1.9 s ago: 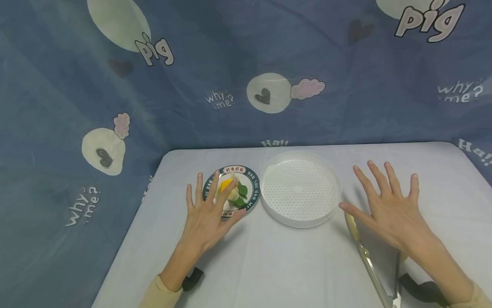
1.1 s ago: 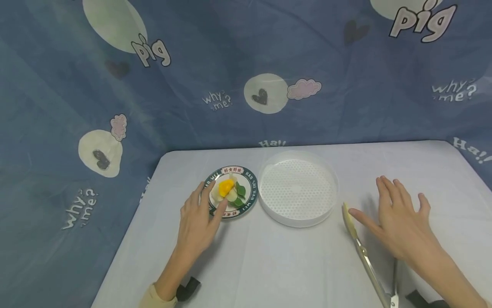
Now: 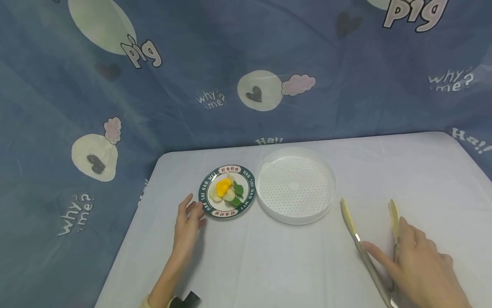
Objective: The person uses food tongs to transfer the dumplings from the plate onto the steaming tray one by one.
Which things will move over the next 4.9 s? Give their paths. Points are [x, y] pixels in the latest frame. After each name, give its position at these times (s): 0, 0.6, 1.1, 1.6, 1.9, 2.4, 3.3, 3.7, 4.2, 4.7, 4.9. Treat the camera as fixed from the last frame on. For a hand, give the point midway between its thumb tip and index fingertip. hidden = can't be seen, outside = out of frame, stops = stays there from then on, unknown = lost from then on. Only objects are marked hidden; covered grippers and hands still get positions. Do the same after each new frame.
metal food tongs with yellow tips: [377, 255] [380, 251] [380, 250] [378, 247] [379, 247] [382, 246] [372, 227] [359, 224] [344, 225] [324, 225] [315, 226]
right hand: [376, 229] [364, 237] [362, 234] [369, 237] [370, 241] [376, 247] [363, 224] [349, 223] [333, 223] [312, 222] [304, 222]

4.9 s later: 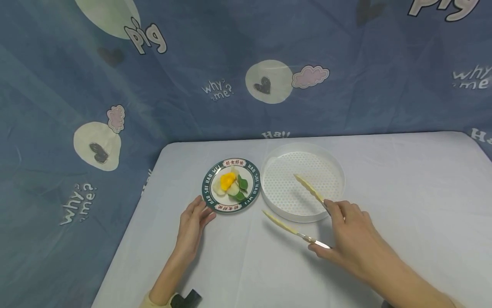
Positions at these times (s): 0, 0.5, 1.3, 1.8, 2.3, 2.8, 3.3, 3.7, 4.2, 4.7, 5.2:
metal food tongs with yellow tips: [322, 228] [297, 226] [262, 219] [259, 210] [258, 208] [259, 209] [263, 208] [263, 205] [259, 204] [261, 204] [260, 198]
right hand: [310, 222] [285, 222] [256, 221] [258, 216] [262, 209] [264, 209] [269, 210] [267, 207] [262, 204] [265, 206] [264, 201]

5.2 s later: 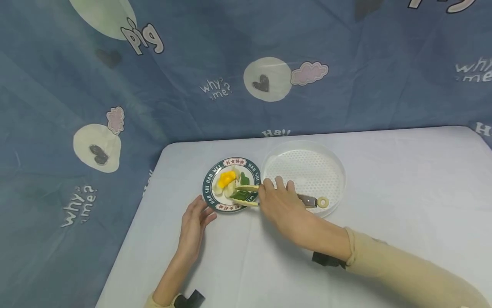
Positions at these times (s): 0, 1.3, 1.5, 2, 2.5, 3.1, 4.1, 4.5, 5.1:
metal food tongs with yellow tips: [260, 197] [260, 205] [261, 204] [271, 200] [300, 187] [304, 193] [305, 189] [290, 193] [259, 199]
green dumpling: [241, 195] [240, 199] [241, 199] [247, 196] [268, 177] [276, 184] [280, 189] stops
right hand: [264, 200] [265, 206] [266, 207] [276, 205] [295, 194] [305, 199] [301, 197] [286, 199] [259, 202]

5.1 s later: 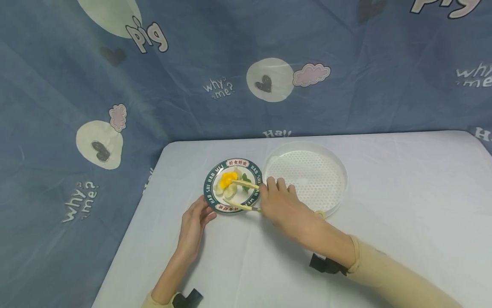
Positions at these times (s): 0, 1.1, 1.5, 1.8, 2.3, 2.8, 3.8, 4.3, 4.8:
metal food tongs with yellow tips: [260, 198] [260, 205] [263, 201] [258, 199] [261, 194] [259, 197] [265, 199] [288, 184] [303, 183]
green dumpling: [245, 181] [245, 181] [245, 181] [249, 184] [249, 185] [248, 188] [248, 189] [267, 171] [283, 170]
white dumpling: [231, 191] [231, 191] [231, 191] [231, 191] [237, 179] stops
right hand: [259, 201] [254, 207] [256, 205] [255, 204] [262, 200] [265, 198] [270, 203] [291, 190] [305, 187]

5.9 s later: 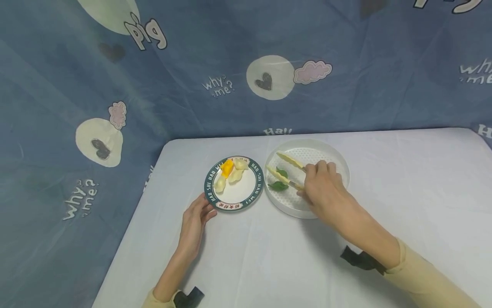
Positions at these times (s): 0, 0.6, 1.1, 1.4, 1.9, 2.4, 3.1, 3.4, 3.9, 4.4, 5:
metal food tongs with yellow tips: [304, 180] [277, 189] [258, 196] [249, 195] [238, 191] [241, 193] [247, 195] [248, 195] [249, 195] [262, 184] [301, 167]
white dumpling: [220, 184] [220, 184] [220, 184] [220, 184] [220, 184] [225, 184] [227, 187] [228, 188] [229, 188] [238, 174] [275, 155]
right hand: [296, 181] [272, 192] [253, 201] [244, 201] [236, 195] [238, 197] [251, 197] [253, 196] [255, 197] [260, 189] [296, 172]

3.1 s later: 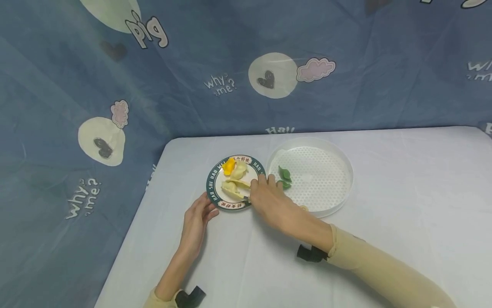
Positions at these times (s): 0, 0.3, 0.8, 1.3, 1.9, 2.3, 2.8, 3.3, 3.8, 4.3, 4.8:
metal food tongs with yellow tips: [249, 194] [250, 194] [251, 194] [264, 183] [304, 166] [311, 171] [312, 173] [311, 169] [294, 174] [266, 181] [259, 179]
white dumpling: [229, 187] [230, 187] [231, 187] [240, 174] [277, 154] [290, 160] stops
right hand: [253, 196] [255, 196] [257, 197] [262, 189] [298, 172] [307, 177] [308, 179] [306, 175] [287, 174] [263, 186] [258, 183]

